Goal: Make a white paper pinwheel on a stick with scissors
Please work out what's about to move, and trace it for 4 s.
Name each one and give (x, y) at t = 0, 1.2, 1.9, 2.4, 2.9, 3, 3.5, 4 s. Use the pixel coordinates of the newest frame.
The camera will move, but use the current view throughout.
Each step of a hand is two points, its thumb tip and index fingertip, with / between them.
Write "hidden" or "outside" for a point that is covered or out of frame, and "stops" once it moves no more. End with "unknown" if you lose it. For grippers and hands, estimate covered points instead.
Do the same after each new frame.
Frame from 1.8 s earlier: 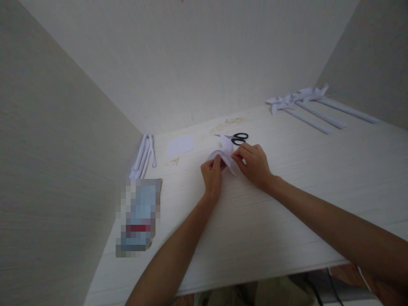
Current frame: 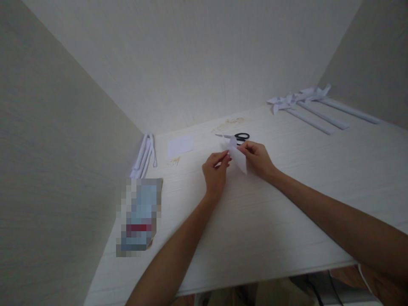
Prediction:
left hand: (230, 156)/(231, 151) (229, 156)/(235, 158) (224, 155)/(229, 159) stops
right hand: (238, 149)/(240, 155) (240, 149)/(244, 154) (236, 152)/(242, 158) (236, 153)/(241, 159) (234, 155)/(239, 161) stops

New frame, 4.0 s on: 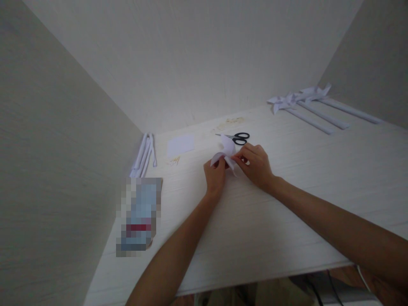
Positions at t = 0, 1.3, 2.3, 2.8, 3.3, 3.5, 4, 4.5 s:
left hand: (225, 157)/(228, 160) (226, 160)/(230, 160) (225, 161)/(230, 166) (224, 164)/(227, 170) (225, 165)/(227, 171) (224, 163)/(226, 171) (223, 163)/(225, 170) (225, 163)/(229, 170)

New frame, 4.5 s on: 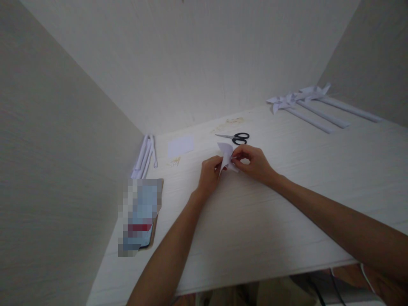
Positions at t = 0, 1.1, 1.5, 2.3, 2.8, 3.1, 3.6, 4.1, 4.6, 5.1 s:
white paper pinwheel head: (227, 158) (226, 159) (226, 158) (227, 158) (227, 159) (225, 159) (224, 157) (225, 158) (225, 158) (219, 153)
left hand: (225, 163)/(229, 170) (223, 165)/(226, 172) (224, 161)/(230, 162) (229, 161)/(228, 161) (229, 162)/(229, 164) (230, 161)/(229, 164) (227, 159)/(226, 163) (229, 161)/(228, 165) (224, 163)/(228, 169) (218, 160)/(220, 158)
right hand: (234, 161)/(233, 159) (232, 161)/(229, 161) (232, 159)/(231, 160) (231, 161)/(230, 161) (232, 163)/(229, 163) (231, 163)/(228, 163) (230, 159)/(230, 158) (231, 160)/(230, 160) (230, 159)/(231, 160) (240, 149)/(239, 148)

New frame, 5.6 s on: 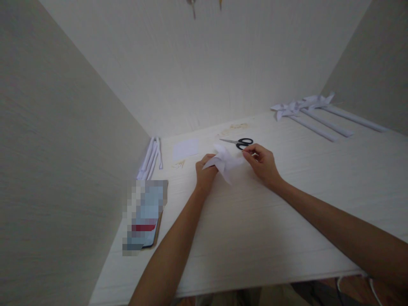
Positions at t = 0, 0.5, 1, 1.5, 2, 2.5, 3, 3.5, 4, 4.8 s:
white paper pinwheel head: (222, 161) (215, 155) (211, 154) (227, 163) (226, 161) (217, 160) (220, 157) (230, 163) (234, 167) (241, 159)
left hand: (222, 163)/(222, 162) (217, 161)/(217, 161) (215, 158)/(213, 157) (231, 163)/(231, 167) (231, 163)/(231, 168) (223, 164)/(223, 165) (218, 162)/(219, 160) (227, 167)/(228, 168) (229, 167)/(228, 166) (209, 161)/(213, 157)
right hand: (244, 153)/(243, 154) (253, 145)/(250, 146) (252, 146)/(249, 149) (231, 170)/(230, 172) (229, 173)/(226, 171) (228, 176)/(228, 174) (243, 157)/(243, 158) (236, 167)/(235, 167) (239, 165)/(236, 168) (245, 160)/(241, 160)

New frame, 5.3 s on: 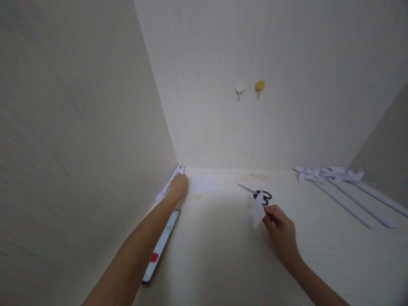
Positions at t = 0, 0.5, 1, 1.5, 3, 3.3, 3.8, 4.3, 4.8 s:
white paper pinwheel head: (258, 210) (265, 204) (266, 205) (261, 205) (252, 212) (252, 214) (249, 217) (250, 220) (249, 217)
rolled white paper stick: (182, 173) (200, 176) (232, 224) (235, 240) (225, 257) (224, 259) (223, 266) (224, 266) (231, 266)
left hand: (186, 182)/(186, 181) (200, 179)/(205, 177) (238, 218)/(241, 215) (228, 207)/(232, 203) (243, 219)/(247, 223) (243, 220)/(248, 227) (244, 223)/(243, 237) (245, 225)/(249, 237) (244, 224)/(249, 214)
right hand: (262, 214)/(258, 213) (267, 209)/(265, 211) (268, 208)/(267, 209) (263, 211)/(266, 216) (258, 216)/(257, 218) (257, 217)/(257, 220) (255, 220)/(254, 225) stops

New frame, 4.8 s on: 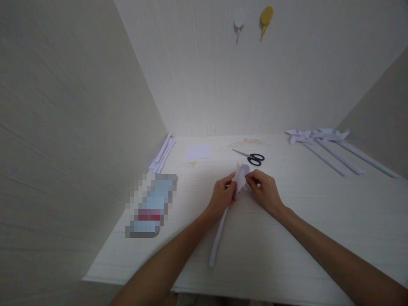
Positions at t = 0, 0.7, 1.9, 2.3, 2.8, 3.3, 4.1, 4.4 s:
left hand: (237, 182)/(241, 174) (238, 182)/(245, 182) (240, 183)/(247, 182) (240, 182)/(247, 181) (241, 182)/(248, 182) (238, 178)/(240, 187) (238, 182)/(239, 192) (235, 179)/(236, 189)

